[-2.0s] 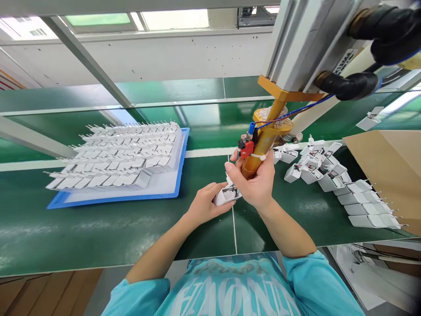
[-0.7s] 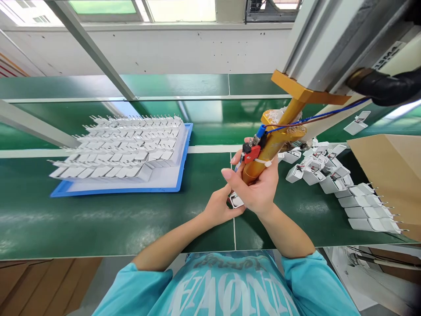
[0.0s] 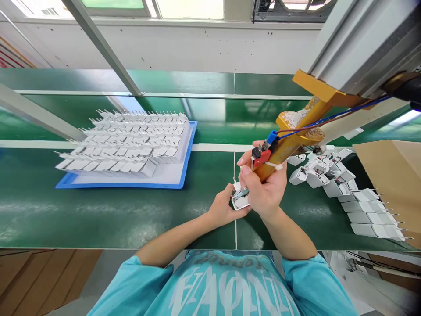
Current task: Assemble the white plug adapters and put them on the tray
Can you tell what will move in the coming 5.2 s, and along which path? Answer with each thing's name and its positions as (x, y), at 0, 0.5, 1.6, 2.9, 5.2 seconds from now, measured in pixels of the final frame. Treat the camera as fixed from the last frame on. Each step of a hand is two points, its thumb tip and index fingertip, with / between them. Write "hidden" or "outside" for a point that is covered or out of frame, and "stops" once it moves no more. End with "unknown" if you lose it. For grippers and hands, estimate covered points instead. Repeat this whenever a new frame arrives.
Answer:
gold pneumatic glue dispenser: (282, 150) (284, 143) (287, 134) (289, 134) (282, 133)
white plug adapter: (240, 198) (238, 188) (228, 189) (225, 182) (196, 157)
left hand: (249, 208)/(240, 195) (243, 199)/(236, 191) (232, 190)/(228, 187) (228, 185)/(231, 176) unknown
right hand: (241, 170)/(255, 150) (251, 166)/(260, 155) (253, 146)/(268, 141) (254, 146)/(269, 143) (267, 153)/(274, 156)

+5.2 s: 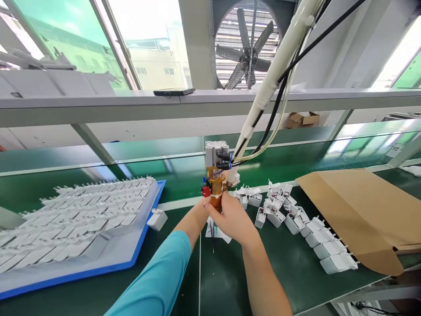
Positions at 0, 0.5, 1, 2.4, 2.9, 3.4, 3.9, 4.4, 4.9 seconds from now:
gold pneumatic glue dispenser: (216, 186) (214, 183) (205, 184) (192, 198) (189, 198) (179, 203) (176, 207) (170, 206) (190, 193)
white plug adapter: hidden (204, 194) (192, 238) (187, 251) (189, 251) (197, 254) (199, 259) (200, 256) (186, 252)
right hand: (207, 205)/(213, 206) (203, 199)/(209, 198) (195, 199)/(203, 191) (181, 216)/(191, 197) (177, 217)/(187, 201) (166, 222)/(185, 212) (170, 224)/(181, 208) (166, 227)/(179, 211) (185, 207)/(193, 199)

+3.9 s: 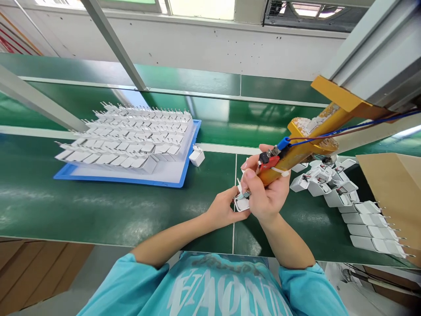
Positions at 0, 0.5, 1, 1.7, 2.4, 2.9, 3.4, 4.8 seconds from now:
gold pneumatic glue dispenser: (291, 156) (291, 153) (297, 140) (298, 138) (323, 150) (354, 178) stops
white plug adapter: (242, 202) (243, 200) (231, 193) (229, 187) (228, 202) stops
black tweezers: (247, 183) (247, 183) (247, 183) (247, 183) (247, 183) (247, 183) (246, 182) (247, 212)
left hand: (248, 210)/(243, 202) (249, 207)/(243, 201) (235, 193)/(232, 190) (230, 196)/(231, 187) (231, 199)/(221, 200) (232, 209)/(222, 204) (230, 205)/(220, 202) (231, 205)/(221, 204)
right hand: (246, 171)/(259, 156) (242, 172)/(258, 159) (257, 155)/(270, 148) (256, 154)/(271, 144) (286, 161)/(318, 142) (277, 192)/(277, 179) (245, 184)/(239, 184) (242, 211)/(243, 219)

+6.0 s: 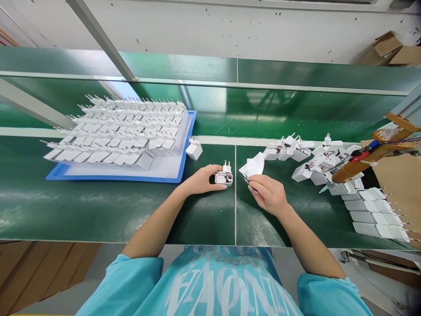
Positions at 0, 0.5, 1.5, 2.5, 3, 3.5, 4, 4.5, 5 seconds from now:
gold pneumatic glue dispenser: (365, 160) (365, 160) (365, 160) (365, 160) (365, 160) (365, 160) (364, 165) (304, 132) (294, 126)
white plug adapter: (224, 176) (225, 175) (224, 180) (202, 157) stops
white plug adapter: (270, 153) (270, 153) (270, 153) (270, 154) (265, 157) (229, 173) (227, 175) (226, 182) (228, 179)
black tweezers: (250, 183) (249, 175) hidden (257, 200) stops
white wiping tissue: (253, 166) (254, 165) (255, 165) (254, 193) stops
left hand: (227, 187)/(226, 172) (225, 177)/(230, 167) (229, 188)/(232, 175) (211, 160)/(207, 147) (219, 170)/(223, 161) (238, 187)/(236, 169) (229, 185)/(232, 165) (227, 185)/(232, 176) (232, 189)/(233, 176)
right hand: (251, 187)/(248, 186) (249, 180)/(243, 175) (252, 180)/(244, 175) (267, 159)/(267, 149) (258, 161)/(269, 144) (227, 182)/(229, 159) (355, 175)/(368, 159) (267, 152)/(280, 141) (237, 144)/(259, 136)

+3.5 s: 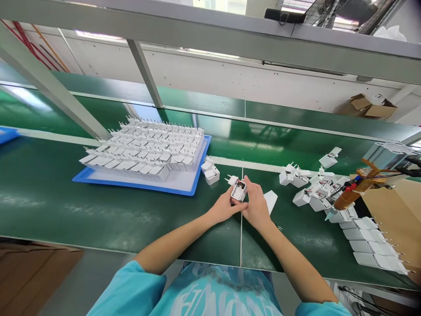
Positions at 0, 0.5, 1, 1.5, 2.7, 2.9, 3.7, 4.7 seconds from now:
gold pneumatic glue dispenser: (354, 190) (348, 191) (301, 161) (295, 155) (293, 160) (295, 160) (296, 164) (345, 189)
white plug adapter: (239, 190) (238, 191) (237, 198) (238, 196) (239, 202) (239, 202) (244, 210) (236, 193)
left hand: (246, 204)/(244, 187) (241, 200)/(243, 183) (239, 200)/(241, 193) (241, 204)/(242, 194) (243, 208)/(243, 198) (243, 209)/(243, 199) (254, 218)/(249, 202) (238, 191)/(235, 190)
right hand: (237, 198)/(243, 177) (344, 199)/(351, 187) (276, 173)/(285, 166) (258, 164)/(272, 160) (256, 170)/(269, 158) (254, 172)/(267, 167) (256, 176)/(268, 159) (315, 198)/(348, 186)

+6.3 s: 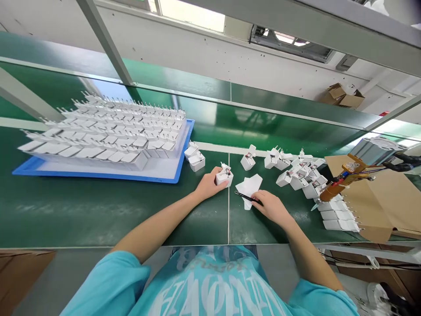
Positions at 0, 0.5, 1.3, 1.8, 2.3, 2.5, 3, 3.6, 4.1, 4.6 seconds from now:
white plug adapter: (224, 177) (229, 188) (221, 197) (221, 198) (221, 191) (217, 182) (213, 178) (212, 177) (214, 177) (216, 178)
black tweezers: (249, 198) (268, 187) (248, 204) (245, 205) (252, 197) (245, 197) (238, 187) (235, 191) stops
left hand: (227, 181)/(223, 174) (232, 190)/(229, 184) (223, 201)/(221, 195) (224, 201)/(221, 195) (218, 195)/(222, 186) (211, 184)/(224, 182) (215, 185)/(213, 177) (220, 178)/(218, 169) (218, 177)/(218, 163) (214, 180)/(224, 168)
right hand: (254, 203)/(253, 203) (264, 187)/(267, 189) (234, 199)/(235, 199) (231, 197)/(232, 199) (241, 191)/(238, 192) (237, 193)/(233, 189) (240, 185)/(230, 184) (239, 187)/(230, 188) stops

